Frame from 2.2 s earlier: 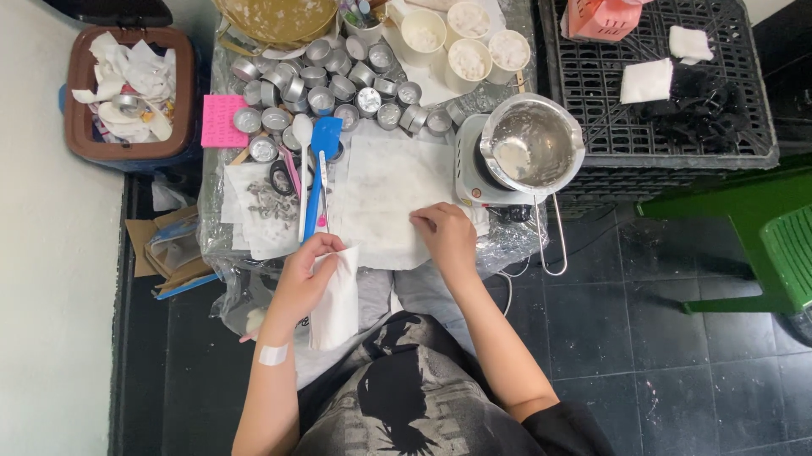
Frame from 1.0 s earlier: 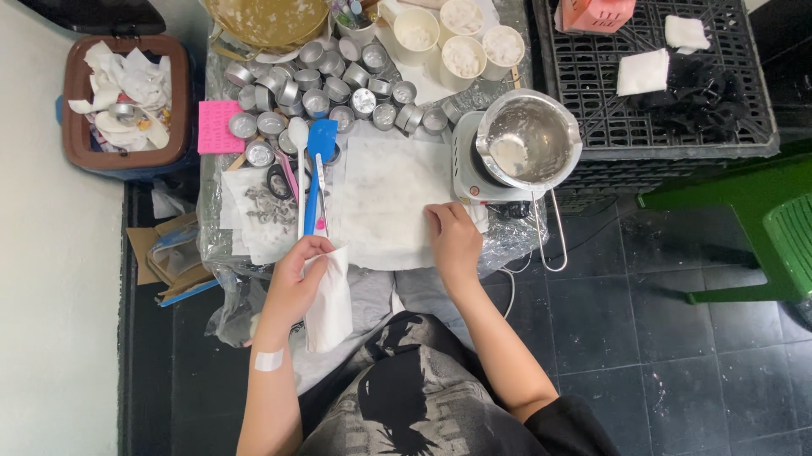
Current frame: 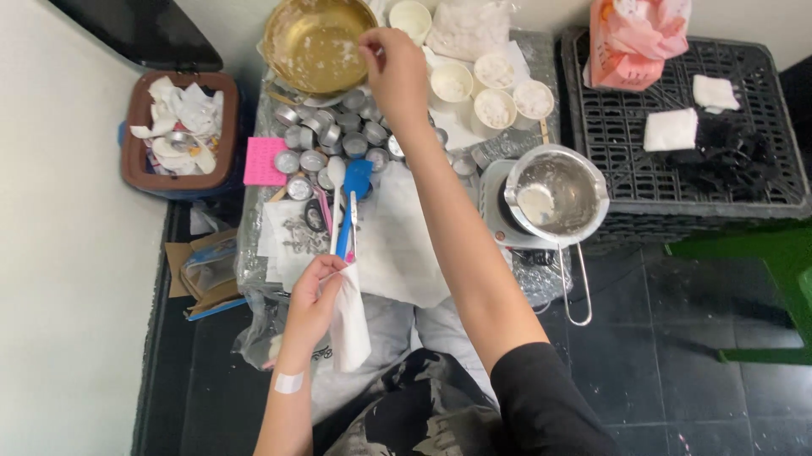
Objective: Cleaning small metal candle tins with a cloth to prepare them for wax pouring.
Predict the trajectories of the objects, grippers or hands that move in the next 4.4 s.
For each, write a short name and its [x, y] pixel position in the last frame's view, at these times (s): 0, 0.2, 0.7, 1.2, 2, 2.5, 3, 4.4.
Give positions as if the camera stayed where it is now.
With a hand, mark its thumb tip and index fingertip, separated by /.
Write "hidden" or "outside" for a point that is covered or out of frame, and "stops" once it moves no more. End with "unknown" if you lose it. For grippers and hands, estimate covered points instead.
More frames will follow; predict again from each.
white folded cloth: [350, 323] [350, 320] [407, 267] [441, 256] [443, 259] stops
small metal candle tin: hidden hidden hidden hidden [412, 184] [385, 184] hidden hidden
small metal candle tin: [376, 158] [376, 158] [376, 158] [394, 178] [418, 203] [412, 205] stops
left hand: [340, 276]/[343, 267] [339, 278]/[343, 269] [394, 224]/[392, 213] [388, 179]/[385, 172] [419, 227]/[414, 207] [386, 213]/[391, 204] [432, 173]/[430, 140] [442, 201]/[435, 169]
right hand: [363, 48]/[365, 37] [358, 54]/[358, 10] [409, 274]/[405, 257] [451, 261]/[445, 247] [451, 264]/[446, 248] stops

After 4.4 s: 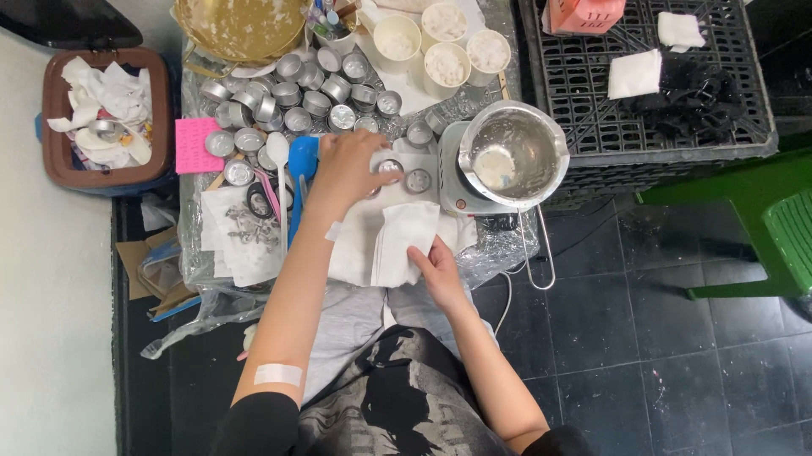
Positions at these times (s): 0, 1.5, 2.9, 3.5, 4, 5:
white folded cloth: [405, 243] [379, 279] [400, 282] [398, 272] [401, 281] [403, 277]
small metal candle tin: hidden [355, 232] [323, 215] stops
small metal candle tin: [341, 118] [373, 226] [392, 234] [377, 224] [368, 220] [368, 220]
small metal candle tin: [395, 127] [395, 127] [395, 127] [395, 127] [395, 127] [387, 202]
left hand: [398, 178]/[388, 144] [370, 244]/[364, 213] [376, 244]/[382, 217] [376, 231]/[363, 218] [366, 150]/[361, 132] [389, 222]/[382, 173]
right hand: [411, 249]/[408, 231] [380, 254]/[384, 205] [396, 249]/[399, 221] [399, 245]/[409, 217] [397, 252]/[396, 242] [413, 243]/[407, 225]

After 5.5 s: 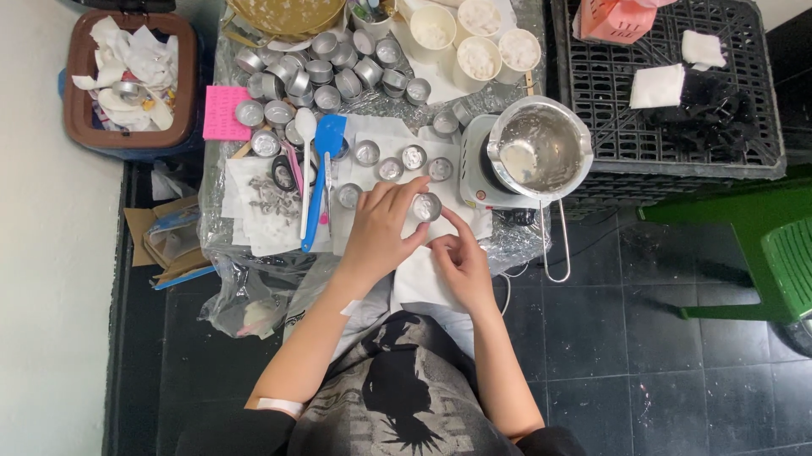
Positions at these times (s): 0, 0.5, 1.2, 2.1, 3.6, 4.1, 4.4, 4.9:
white folded cloth: [421, 279] [429, 297] [430, 304] [456, 303] [407, 299] [418, 278] [423, 272] [419, 269]
small metal candle tin: [349, 196] [349, 196] [349, 196] [349, 196] [349, 196] [353, 219] [365, 224] [370, 247]
small metal candle tin: [445, 123] [445, 123] [451, 110] [522, 154] [385, 216] [396, 213] stops
left hand: [425, 227]/[425, 179] [444, 203]/[438, 164] [443, 131]/[442, 121] [511, 174]/[531, 129] [389, 234]/[385, 220] [352, 235]/[348, 225] [365, 243]/[361, 237] [358, 262]/[366, 258]
right hand: [436, 246]/[445, 208] [430, 264]/[426, 246] [430, 267]/[426, 252] [483, 248]/[496, 231] [403, 288]/[404, 276] [429, 255]/[425, 238] [426, 261]/[432, 229] [422, 255]/[431, 224]

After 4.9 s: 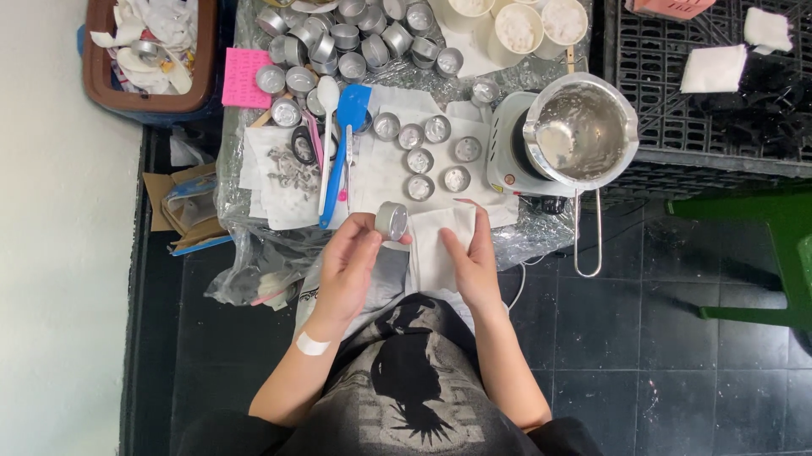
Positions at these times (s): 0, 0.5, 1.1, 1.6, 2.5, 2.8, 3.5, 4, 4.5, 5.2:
white folded cloth: [438, 247] [462, 238] [679, 249] [650, 192] [417, 232] [428, 232] [425, 253] [427, 255] [430, 236] [427, 255]
small metal candle tin: [391, 220] [411, 224] [408, 226] [393, 223] [402, 220] [408, 218] [409, 223] [412, 230] [408, 235] [415, 223]
left hand: [377, 235]/[386, 231] [405, 245]/[402, 241] [410, 247]/[408, 245] [394, 242]/[394, 238] [416, 245]/[415, 228] [417, 241]/[412, 232] [416, 237]/[400, 212] [419, 245]/[398, 200] [416, 247]/[387, 222] [416, 239]/[406, 216]
right hand: [443, 233]/[455, 200] [415, 259]/[424, 242] [662, 212]/[670, 220] [666, 150]/[693, 128] [422, 232]/[406, 206] [425, 229]/[423, 205] [434, 226]/[422, 213] [446, 225]/[426, 209] [432, 234]/[421, 216] [441, 230]/[431, 209]

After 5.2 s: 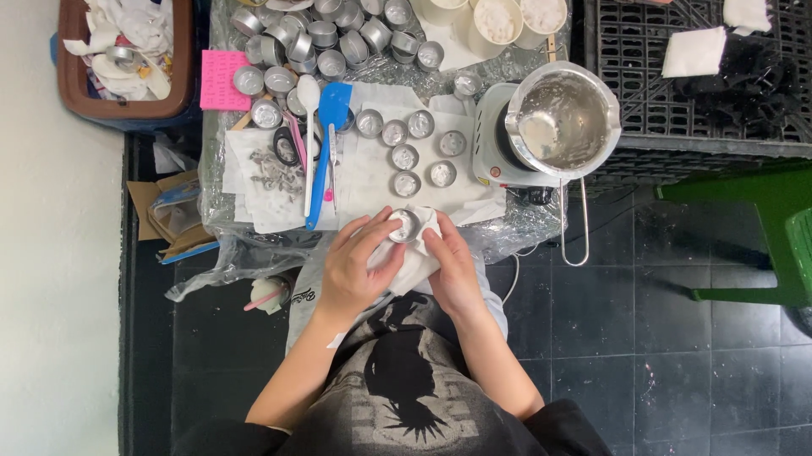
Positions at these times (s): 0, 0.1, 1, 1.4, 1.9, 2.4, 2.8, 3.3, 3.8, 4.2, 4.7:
white folded cloth: [416, 257] [417, 258] [423, 244] [425, 249] [444, 236] [416, 250] [421, 246] [426, 246] [424, 238] [448, 219] [443, 236]
small metal candle tin: [346, 119] [346, 119] [346, 119] [346, 119] [346, 119] [346, 119] [346, 119] [360, 120] [366, 183] [412, 225] [429, 227]
small metal candle tin: [402, 225] [402, 225] [401, 234] [406, 240] [404, 241] [402, 237] [380, 188] [377, 179] stops
left hand: [403, 242]/[390, 220] [404, 242]/[386, 226] [406, 255]/[393, 218] [404, 256]/[401, 227] [398, 250]/[401, 223] [398, 255]/[402, 221] [383, 211]/[388, 174] [363, 139]/[358, 131] [372, 201]/[355, 166] [413, 245]/[405, 203] [422, 257]/[427, 221]
right hand: [428, 231]/[417, 211] [430, 231]/[418, 211] [418, 248]/[415, 218] [422, 243]/[415, 231] [486, 220]/[469, 203] [409, 248]/[408, 217] [421, 236]/[414, 224] [424, 240]/[417, 232] [447, 239]/[449, 199] [456, 219]/[458, 188] [441, 240]/[443, 222]

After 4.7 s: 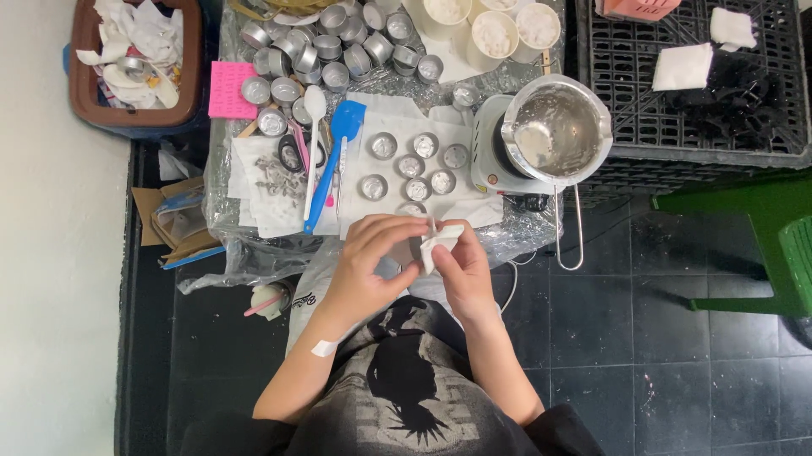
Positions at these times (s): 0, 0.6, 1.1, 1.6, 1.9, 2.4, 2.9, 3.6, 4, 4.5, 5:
white folded cloth: [439, 244] [461, 251] [457, 257] [459, 261] [458, 259] [489, 226] [445, 236] [427, 226] [424, 229] [433, 225] [422, 244]
small metal candle tin: [424, 236] [418, 242] [419, 242] [422, 251] [420, 251] [409, 239] [396, 249] [407, 233] [407, 236] [412, 236] [361, 142]
left hand: [417, 265]/[422, 229] [419, 262]/[412, 231] [409, 254]/[420, 237] [409, 261]/[425, 237] [411, 262]/[423, 238] [416, 259]/[401, 222] [378, 262]/[394, 229] [419, 251]/[395, 217] [418, 252]/[393, 223] [413, 257]/[409, 235] [365, 171]/[369, 146]
right hand: [437, 249]/[438, 232] [479, 240]/[479, 227] [430, 250]/[435, 243] [436, 254]/[436, 249] [434, 251]/[434, 247] [491, 203]/[493, 192] [445, 242]/[458, 226] [426, 246]/[440, 223] [420, 250]/[436, 223] [422, 248]/[440, 218] [430, 244]/[442, 211]

